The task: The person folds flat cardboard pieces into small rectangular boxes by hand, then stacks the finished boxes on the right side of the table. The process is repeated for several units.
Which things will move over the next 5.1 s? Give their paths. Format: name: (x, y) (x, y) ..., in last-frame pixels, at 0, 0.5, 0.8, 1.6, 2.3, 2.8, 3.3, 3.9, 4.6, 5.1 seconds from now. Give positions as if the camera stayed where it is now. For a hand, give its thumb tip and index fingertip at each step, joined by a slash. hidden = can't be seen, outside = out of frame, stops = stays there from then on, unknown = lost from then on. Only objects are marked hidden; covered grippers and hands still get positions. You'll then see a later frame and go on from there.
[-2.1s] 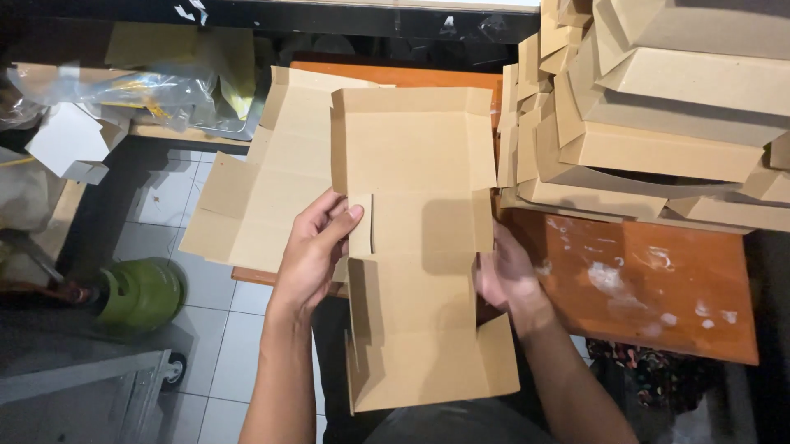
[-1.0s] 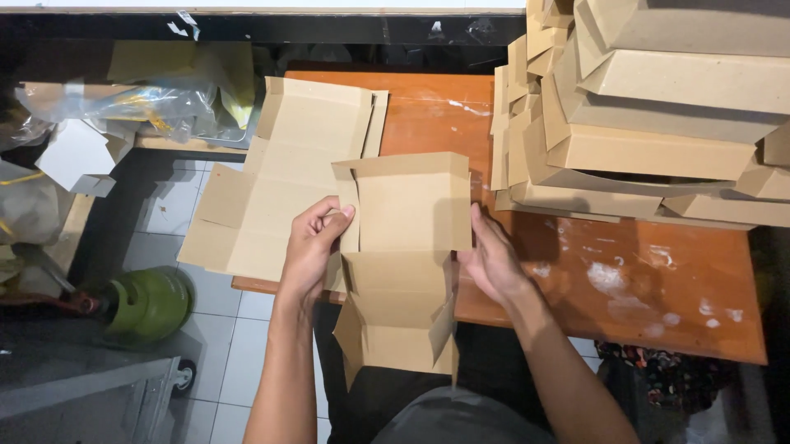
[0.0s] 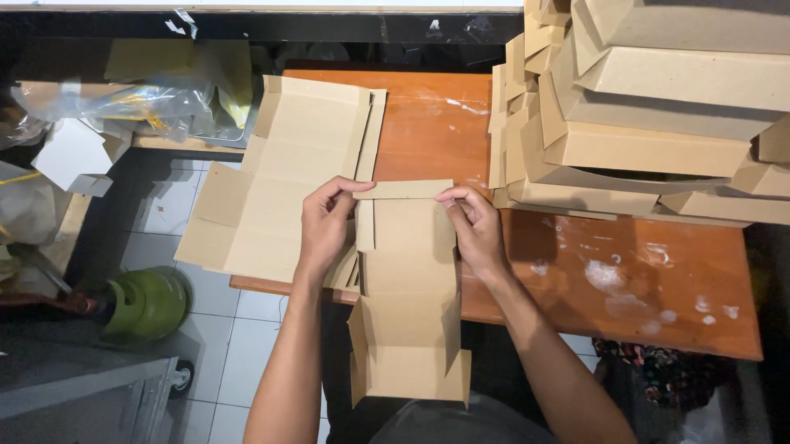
brown cardboard folding box: (409, 286) (411, 275) (408, 272) (413, 243) (413, 249) (406, 230) (409, 226) (412, 228) (409, 256) (413, 256)
left hand: (351, 195)/(371, 187) (344, 189)/(348, 165) (333, 172)/(345, 158) (351, 178)/(320, 122) (343, 212)/(358, 184) (322, 215)/(334, 197) (347, 229)/(347, 208) (374, 257)/(371, 215) (354, 254)/(380, 230) (365, 247)/(385, 228)
right hand: (450, 200)/(441, 195) (452, 209)/(460, 167) (455, 277)/(468, 221) (493, 280)/(497, 256) (485, 256)/(491, 243) (478, 273)/(496, 245) (413, 328)/(447, 237) (410, 317)/(453, 219) (466, 230)/(481, 199) (479, 222)/(467, 229)

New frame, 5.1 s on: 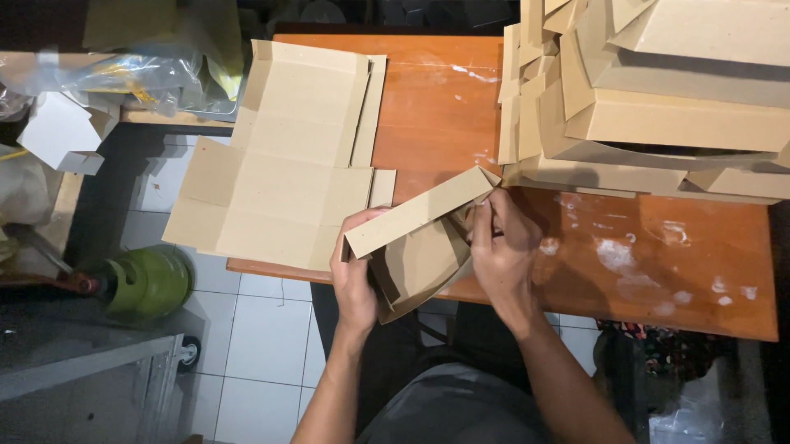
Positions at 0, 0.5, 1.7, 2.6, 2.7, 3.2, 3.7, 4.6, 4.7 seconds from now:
brown cardboard folding box: (417, 242) (415, 232) (411, 244) (435, 224) (436, 224) (434, 222) (428, 223) (435, 212) (434, 214)
left hand: (365, 234)/(387, 211) (353, 203)/(375, 186) (387, 279)/(362, 256) (452, 282)/(365, 199) (451, 279)/(365, 191) (447, 276)/(382, 188) (380, 242)/(349, 197) (371, 220)/(358, 181) (372, 221)/(357, 184)
right hand: (490, 204)/(476, 211) (494, 206)/(484, 206) (464, 250)/(486, 257) (488, 254)/(467, 230) (488, 255)/(467, 230) (466, 283)/(454, 241) (468, 260)/(453, 244) (457, 266)/(473, 218) (463, 266)/(475, 218)

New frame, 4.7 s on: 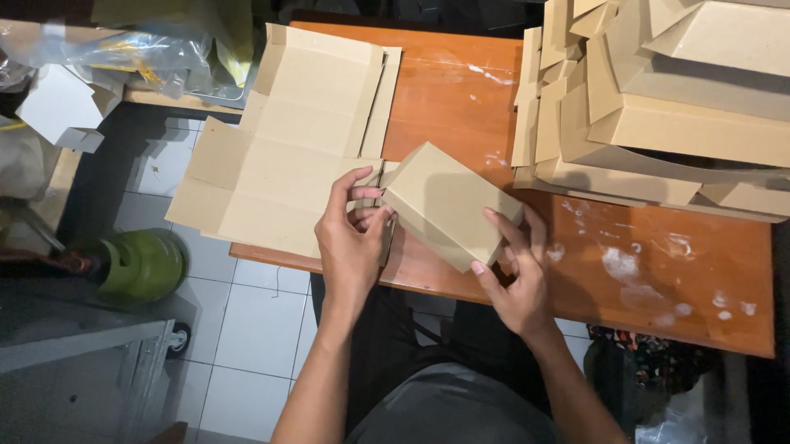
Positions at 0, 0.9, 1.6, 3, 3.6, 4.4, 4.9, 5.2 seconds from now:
brown cardboard folding box: (448, 208) (451, 215) (469, 219) (438, 190) (431, 186) (432, 191) (441, 189) (439, 193)
left hand: (384, 212)/(372, 174) (387, 216)/(392, 187) (442, 243)/(430, 213) (474, 266)/(406, 167) (465, 247)/(394, 164) (450, 248)/(377, 182) (414, 255)/(400, 218) (394, 192)/(374, 160)
right hand: (473, 262)/(489, 216) (459, 266)/(482, 213) (526, 248)/(522, 204) (490, 229)/(490, 190) (477, 231)/(482, 191) (448, 245)/(464, 198) (458, 246)/(466, 207) (457, 252)/(466, 211)

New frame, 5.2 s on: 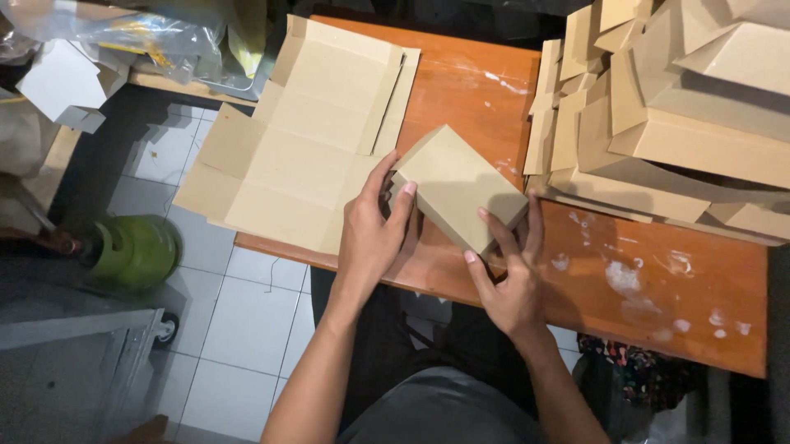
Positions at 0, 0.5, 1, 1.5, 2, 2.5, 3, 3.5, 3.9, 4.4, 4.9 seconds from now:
brown cardboard folding box: (457, 191) (468, 204) (476, 215) (476, 218) (475, 221) (458, 222) (435, 218) (446, 213) (452, 210) (469, 252) (457, 267)
left hand: (413, 187)/(394, 154) (399, 199)/(408, 196) (433, 240)/(429, 231) (445, 251)/(436, 242) (448, 253)/(439, 239) (428, 250)/(415, 241) (390, 263)/(399, 226) (408, 244)/(404, 211) (417, 242)/(401, 198) (432, 287)/(419, 244) (378, 275)/(378, 229)
right hand: (469, 252)/(481, 211) (479, 259)/(489, 221) (503, 264)/(517, 228) (515, 264)/(520, 230) (491, 274)/(518, 229) (479, 279)/(501, 227) (468, 260)/(470, 226) (472, 257)/(494, 223) (482, 259)/(496, 232) (492, 298)/(519, 268) (496, 334)/(582, 270)

